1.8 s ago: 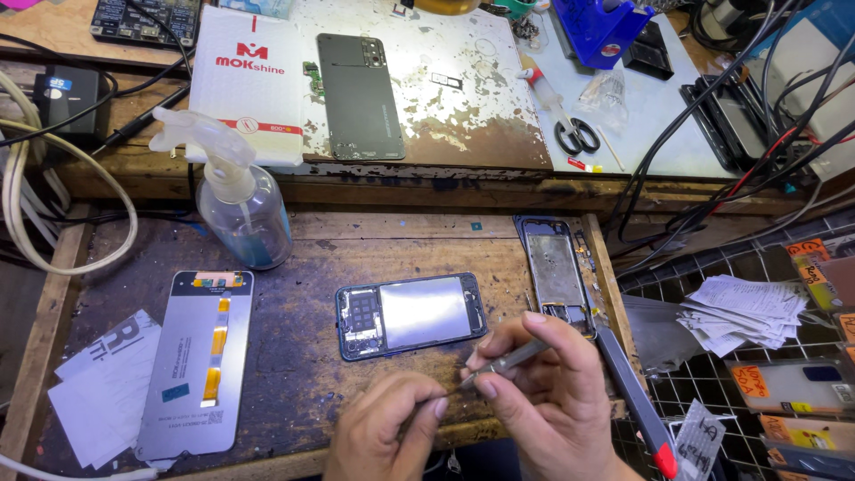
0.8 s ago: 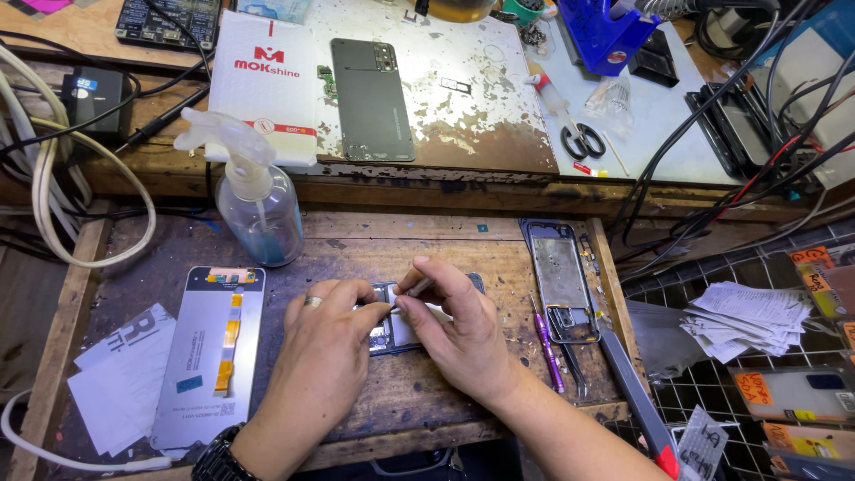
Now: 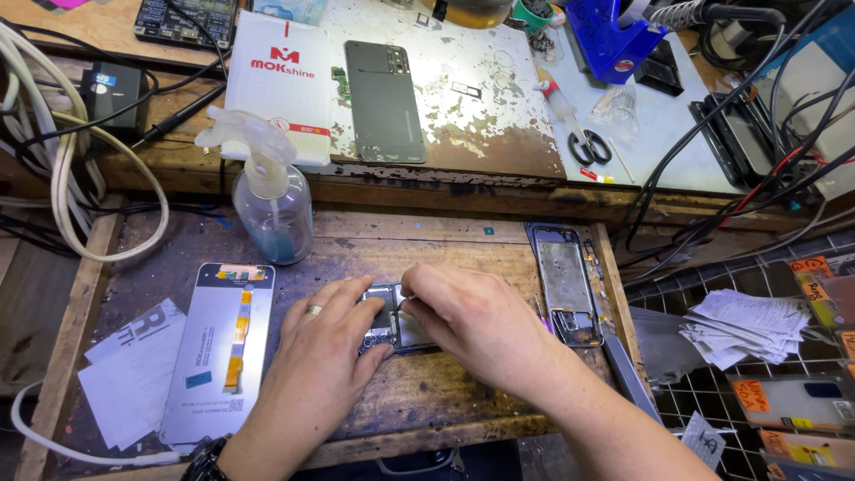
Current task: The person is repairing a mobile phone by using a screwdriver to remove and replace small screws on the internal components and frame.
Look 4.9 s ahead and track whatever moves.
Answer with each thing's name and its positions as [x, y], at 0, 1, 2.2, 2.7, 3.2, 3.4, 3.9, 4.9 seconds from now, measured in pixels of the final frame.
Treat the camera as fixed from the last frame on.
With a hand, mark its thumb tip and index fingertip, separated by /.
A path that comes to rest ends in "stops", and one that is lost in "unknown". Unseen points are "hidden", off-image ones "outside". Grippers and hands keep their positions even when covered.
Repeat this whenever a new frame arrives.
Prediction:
silver precision screwdriver: [402, 305] [403, 305] hidden hidden hidden hidden hidden [631, 264]
left hand: [386, 351]/[381, 297] [388, 353]/[383, 302] [389, 353]/[384, 302] [386, 354]/[371, 291] [388, 352]/[371, 293] [387, 353]/[370, 295] [387, 352]/[376, 307] [378, 366]/[379, 317]
right hand: [405, 313]/[419, 299] [411, 314]/[423, 301] [403, 308]/[428, 302] [395, 303]/[417, 294] [397, 309]/[418, 294] [401, 309]/[420, 299] [398, 306]/[414, 294] [624, 260]/[629, 241]

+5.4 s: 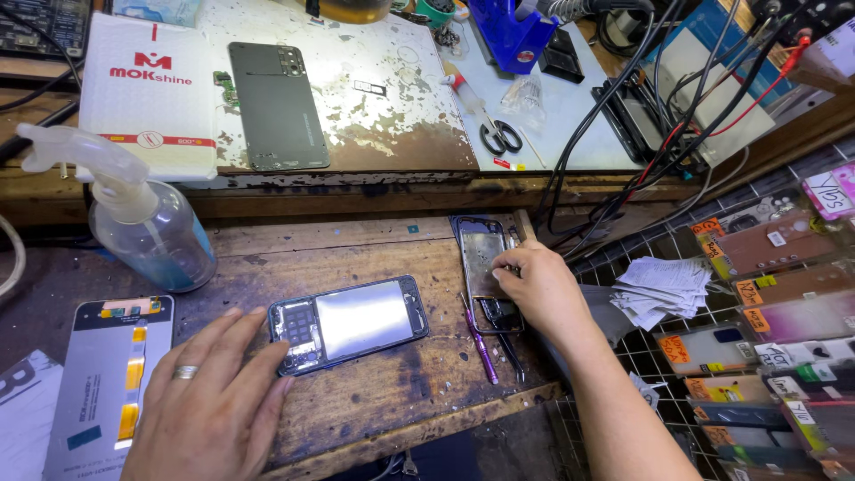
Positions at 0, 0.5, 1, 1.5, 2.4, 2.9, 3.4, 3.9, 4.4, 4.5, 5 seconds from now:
silver precision screwdriver: hidden hidden hidden hidden [395, 372] [398, 366] [405, 371] [395, 377] [349, 345] [348, 346] [325, 357]
left hand: [284, 388]/[279, 347] [270, 390]/[266, 352] [278, 405]/[273, 365] [284, 405]/[278, 371] [337, 419]/[352, 418] [343, 423]/[355, 421] [351, 432]/[351, 426] [347, 433]/[336, 430] [304, 400]/[318, 351] [301, 404]/[318, 349] [301, 394]/[302, 345]
right hand: [500, 273]/[500, 265] [494, 274]/[498, 266] [508, 285]/[511, 280] [504, 271]/[507, 267] [395, 392]/[385, 349] [404, 374]/[443, 290] [409, 383]/[446, 302] [391, 393]/[426, 316] [343, 362]/[359, 319] [342, 363]/[355, 322] [332, 368]/[338, 344]

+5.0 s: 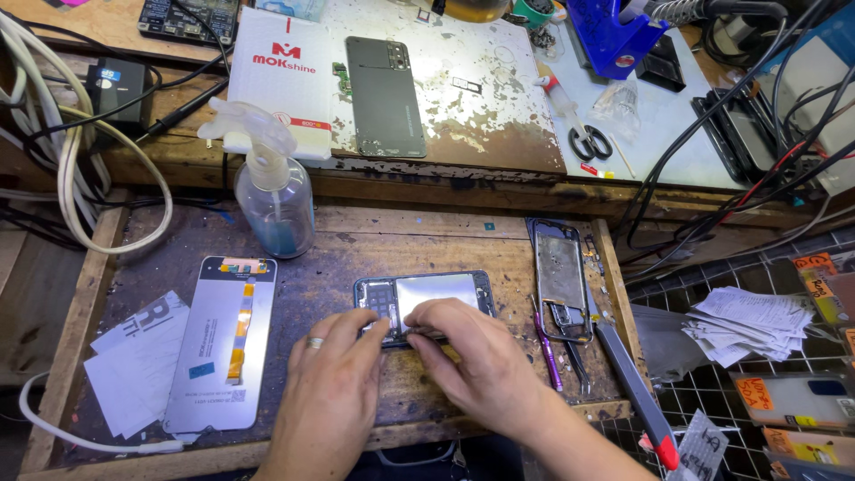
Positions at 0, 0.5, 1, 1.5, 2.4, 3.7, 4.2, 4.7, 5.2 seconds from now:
silver precision screwdriver: [409, 330] hidden hidden hidden hidden [484, 423] [478, 386] [472, 345] [469, 346]
left hand: [377, 363]/[383, 318] [363, 364]/[366, 313] [364, 364]/[364, 314] [363, 365]/[364, 315] [363, 363]/[365, 311] [417, 365]/[413, 353] [369, 354]/[368, 341] [408, 387]/[408, 381] [408, 387]/[405, 383]
right hand: [413, 342]/[423, 319] [405, 339]/[421, 327] [398, 338]/[417, 326] [401, 333]/[423, 323] [586, 245]/[580, 236] [432, 345]/[427, 359] [449, 382]/[433, 346] [469, 358]/[523, 298] [466, 358]/[519, 300]

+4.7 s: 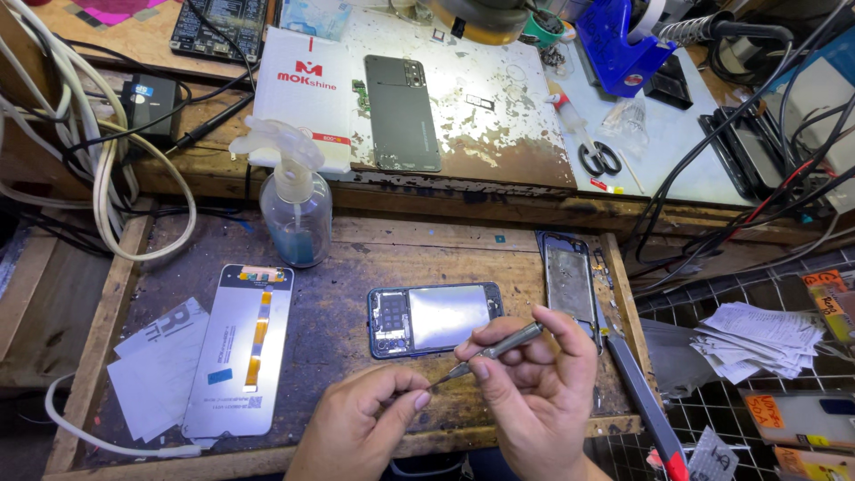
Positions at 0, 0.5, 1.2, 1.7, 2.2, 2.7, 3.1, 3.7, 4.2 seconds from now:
silver precision screwdriver: [486, 354] [483, 355] [417, 274] [407, 271] hidden hidden hidden hidden [631, 229]
left hand: [421, 395]/[421, 388] [421, 394]/[419, 390] [370, 315]/[381, 293] [361, 316]/[376, 286] [393, 384]/[380, 333] [391, 387]/[381, 337] [391, 388]/[382, 337] [390, 389]/[383, 336] [385, 392]/[369, 324]
right hand: [483, 366]/[537, 309] [479, 367]/[532, 311] [407, 288]/[432, 252] [391, 282]/[409, 250] [373, 283]/[400, 264] [379, 276]/[403, 267] [373, 274]/[393, 261] [381, 273]/[395, 261] [611, 236]/[607, 219]

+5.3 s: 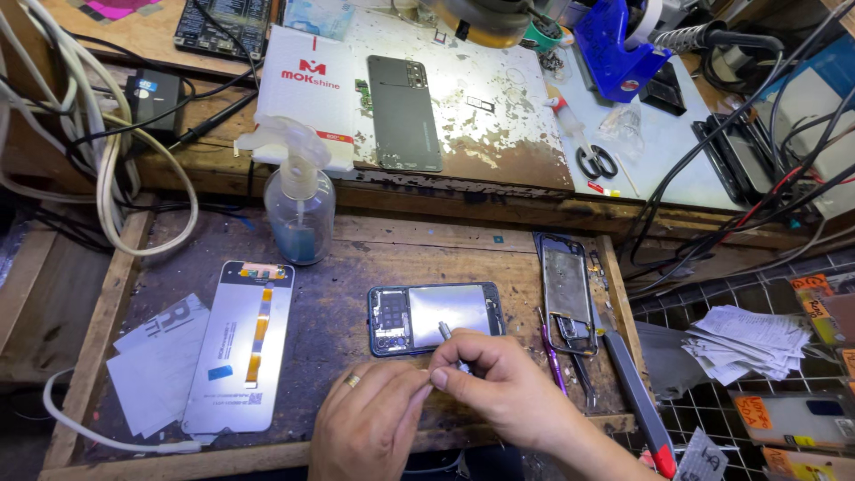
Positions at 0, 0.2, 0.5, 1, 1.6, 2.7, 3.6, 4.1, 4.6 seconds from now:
silver precision screwdriver: [456, 350] [447, 360] [478, 326] [468, 342] [421, 291] hidden [443, 279] stops
left hand: [426, 390]/[422, 374] [415, 391]/[413, 376] [402, 389]/[406, 379] [401, 387]/[410, 379] [378, 330]/[382, 316] [370, 372]/[372, 328] [374, 292]/[367, 298] [385, 322]/[378, 321] [383, 324]/[383, 323]
right hand: [436, 375]/[434, 383] [427, 378]/[421, 386] [467, 349]/[466, 301] [463, 359]/[510, 277] [412, 310]/[425, 257] [381, 293]/[396, 277] [444, 287]/[459, 259] [450, 284]/[485, 225] [451, 285]/[484, 225]

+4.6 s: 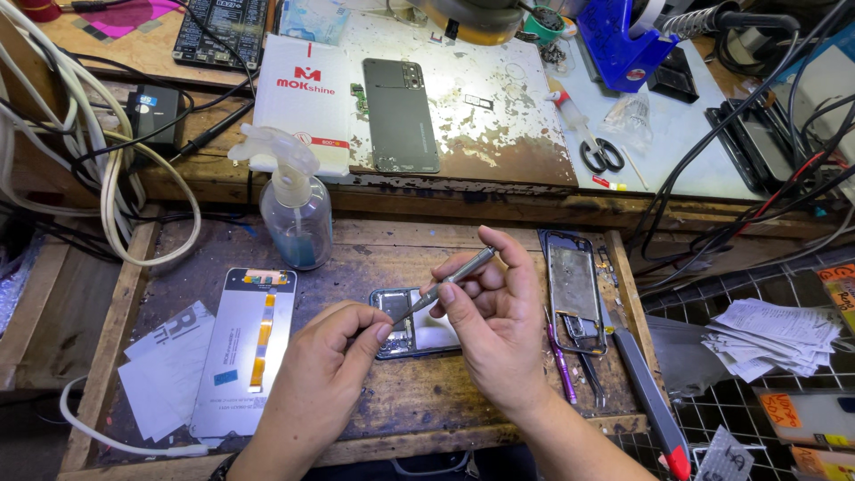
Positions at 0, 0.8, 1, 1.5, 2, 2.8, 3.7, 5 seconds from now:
silver precision screwdriver: [442, 286] [439, 282] [436, 276] [428, 274] [409, 279] [393, 296] hidden [446, 250]
left hand: [383, 330]/[383, 329] [380, 329]/[379, 328] [380, 324]/[376, 321] [380, 319]/[375, 318] [360, 331]/[381, 303] [356, 336]/[373, 302] [386, 382]/[377, 330] [389, 386]/[377, 331]
right hand: [449, 290]/[481, 228] [440, 286]/[472, 227] [436, 282]/[462, 226] [420, 287]/[444, 227] [400, 294]/[415, 249] [393, 309]/[392, 282] [376, 301]/[398, 287] [466, 255]/[460, 240]

